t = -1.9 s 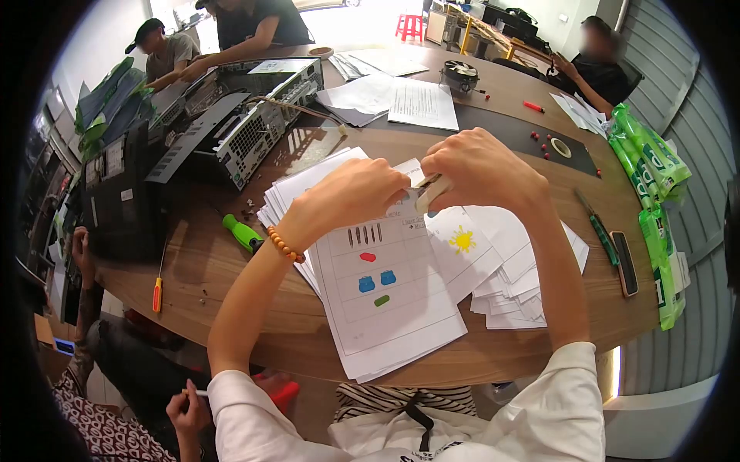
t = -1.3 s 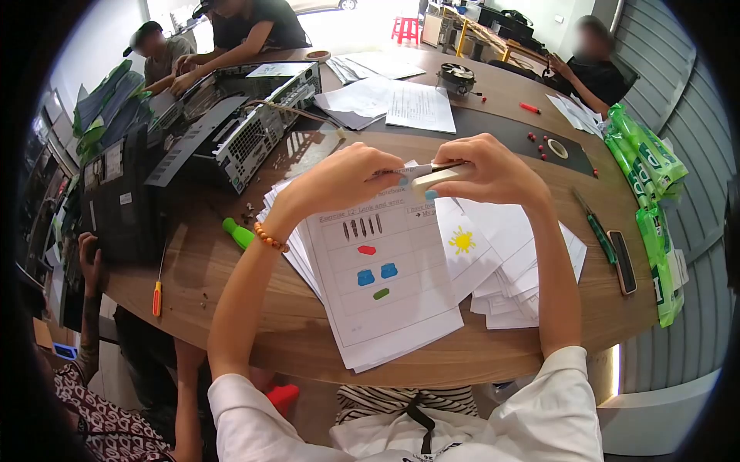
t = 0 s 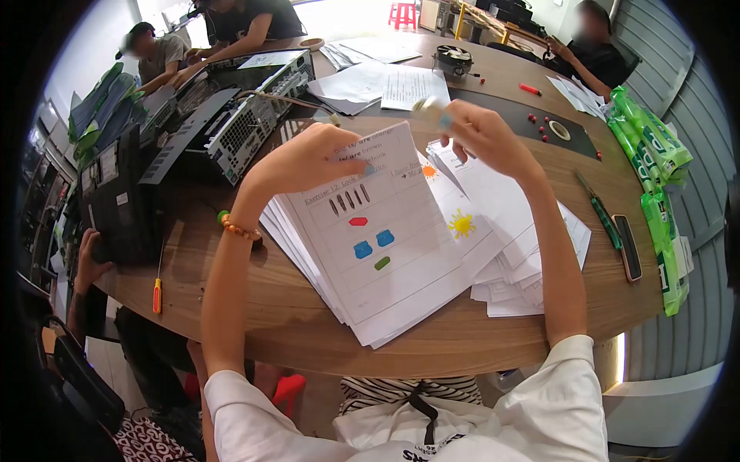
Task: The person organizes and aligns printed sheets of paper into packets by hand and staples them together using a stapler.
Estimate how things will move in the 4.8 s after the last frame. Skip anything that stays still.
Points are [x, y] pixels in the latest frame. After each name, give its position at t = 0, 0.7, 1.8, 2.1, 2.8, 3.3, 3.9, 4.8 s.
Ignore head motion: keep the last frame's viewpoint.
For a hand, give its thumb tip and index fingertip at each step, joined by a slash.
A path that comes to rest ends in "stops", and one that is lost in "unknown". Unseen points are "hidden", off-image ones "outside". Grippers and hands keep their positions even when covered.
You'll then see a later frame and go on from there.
cream stapler: [434, 113] [533, 141] [485, 189] stops
paper packet with red, blue and green shapes: [379, 237] [506, 177] [504, 187] stops
paper packet with yellow and orange splats: [453, 219] [453, 219] [355, 243] [353, 230] [356, 221] [350, 201] [361, 230] [345, 258]
left hand: [362, 170]/[356, 166] [351, 166]/[349, 189] [290, 212]/[294, 190] [286, 212]/[288, 192] [302, 180]/[292, 167] [310, 149]/[298, 143] [314, 188]/[306, 178] [317, 196]/[313, 183]
right hand: [437, 128]/[443, 135] [529, 128]/[530, 154] [357, 181]/[376, 171] [344, 155]/[357, 137] [349, 146]/[353, 144] [372, 129]/[369, 126] [356, 152]/[351, 156] [362, 139]/[363, 136]

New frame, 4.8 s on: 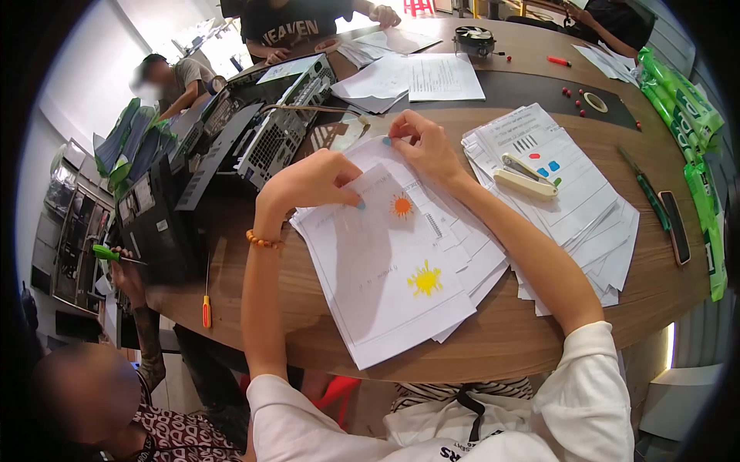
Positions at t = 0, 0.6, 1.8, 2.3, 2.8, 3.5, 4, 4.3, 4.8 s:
paper packet with yellow and orange splats: [384, 266] [377, 245] hidden [370, 256] [375, 248] [378, 242] [361, 252] [363, 211] [382, 201]
left hand: [352, 204]/[346, 191] [319, 195]/[325, 180] unknown
right hand: [391, 139]/[391, 136] [384, 161]/[392, 140] [376, 182]/[391, 162] [376, 164]/[388, 151] [384, 139]/[386, 133] [365, 151]/[354, 154] [396, 137]/[396, 122] [389, 120]/[387, 118] [380, 128]/[371, 129]

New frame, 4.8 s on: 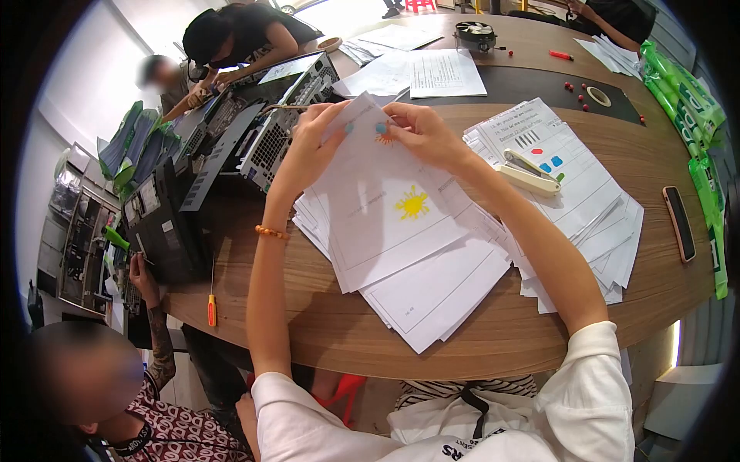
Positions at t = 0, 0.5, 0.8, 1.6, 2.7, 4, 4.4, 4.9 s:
cream stapler: [530, 174] [530, 174] [530, 174] [483, 139] [460, 145] [589, 139] [566, 155] [533, 175]
paper packet with yellow and orange splats: [384, 199] [401, 208] [407, 213] [413, 221] [429, 239] [550, 171] stops
left hand: [340, 127]/[348, 100] [357, 135]/[367, 114] [364, 139]/[369, 127] [399, 136]/[412, 117] [437, 163]/[436, 142] [371, 204]/[348, 170] [384, 223]/[366, 181] [388, 222]/[377, 181]
right hand: [380, 126]/[372, 127] [391, 139]/[383, 127] [388, 145]/[384, 131] [479, 153]/[475, 120] [456, 162]/[473, 138] [558, 124]/[577, 135] [460, 171]/[477, 156] [426, 206]/[438, 195]

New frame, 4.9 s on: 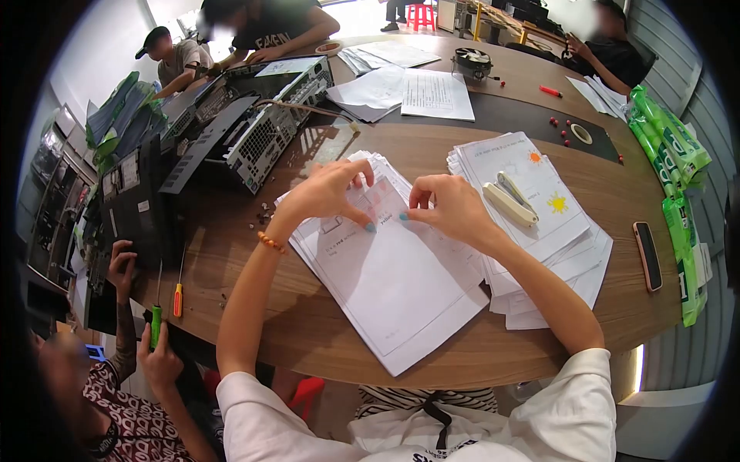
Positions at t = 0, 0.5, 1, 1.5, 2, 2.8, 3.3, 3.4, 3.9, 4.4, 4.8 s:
left hand: [367, 230]/[361, 189] [351, 229]/[349, 223] [353, 231]/[346, 225] [353, 228]/[349, 223] [354, 223]/[346, 213] [350, 213]/[362, 183] [357, 215]/[365, 202] [352, 212]/[360, 199] [351, 214]/[360, 201] [349, 208]/[353, 194] [345, 211]/[354, 197]
right hand: [407, 218]/[419, 209] [408, 177]/[402, 173] [405, 185]/[402, 173] [395, 205]/[387, 196] [383, 197]/[378, 188] [384, 204]/[385, 197] [404, 195]/[415, 187] [411, 189]/[418, 186] [410, 171]/[413, 175] [408, 174]/[399, 163] [398, 204]/[395, 203]

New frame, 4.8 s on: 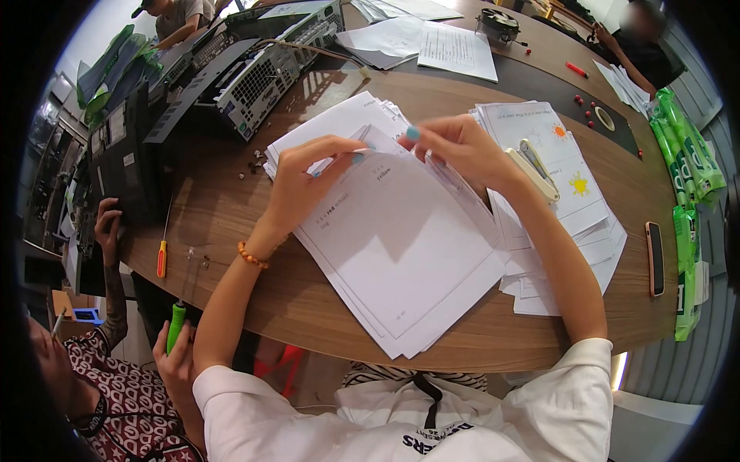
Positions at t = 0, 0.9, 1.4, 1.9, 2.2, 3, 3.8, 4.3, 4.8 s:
paper packet with mostly blank framed top page: [395, 246] [389, 275] [396, 250] [398, 244] [397, 255] [392, 237] [384, 239] [396, 246] [403, 236]
left hand: [348, 161]/[359, 147] [360, 183]/[372, 174] [349, 162]/[356, 151] [345, 156]/[353, 139] [355, 170]/[361, 152] [345, 156]/[345, 135] [339, 154]/[354, 106] [354, 161]/[354, 146] [346, 149]/[349, 146]
right hand: [410, 159]/[406, 158] [420, 142]/[425, 134] [421, 145]/[421, 133] [406, 148]/[399, 145] [403, 152]/[391, 147] [385, 120]/[380, 114] [386, 151]/[379, 131] [383, 146]/[386, 142] [391, 144]/[402, 150]

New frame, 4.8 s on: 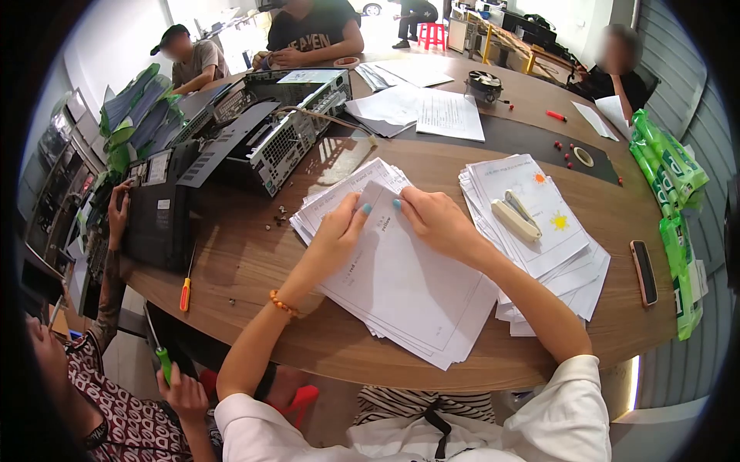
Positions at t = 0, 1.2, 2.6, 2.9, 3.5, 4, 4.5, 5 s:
cream stapler: [517, 216] [432, 217] [418, 227] [413, 230] [490, 222] [526, 206] [524, 216] [524, 216]
paper packet with mostly blank framed top page: [412, 277] [409, 302] [412, 308] [410, 313] [457, 257] [530, 223] stops
paper sheets with rows of printed text: hidden [351, 211] [351, 211] [351, 211] [351, 211] [351, 211] [393, 264] [403, 265]
left hand: [364, 207]/[366, 205] [384, 229]/[381, 225] [402, 245]/[391, 228] [400, 252]/[391, 230] [373, 205]/[379, 200] [369, 231]/[332, 187] [356, 214]/[345, 201] [370, 232]/[360, 220]
right hand: [400, 203]/[408, 208] [442, 230]/[435, 203] [434, 242]/[428, 215] [432, 245]/[420, 218] [504, 236]/[495, 230] [526, 218]/[530, 206] [421, 194]/[417, 180] [402, 202]/[400, 200]

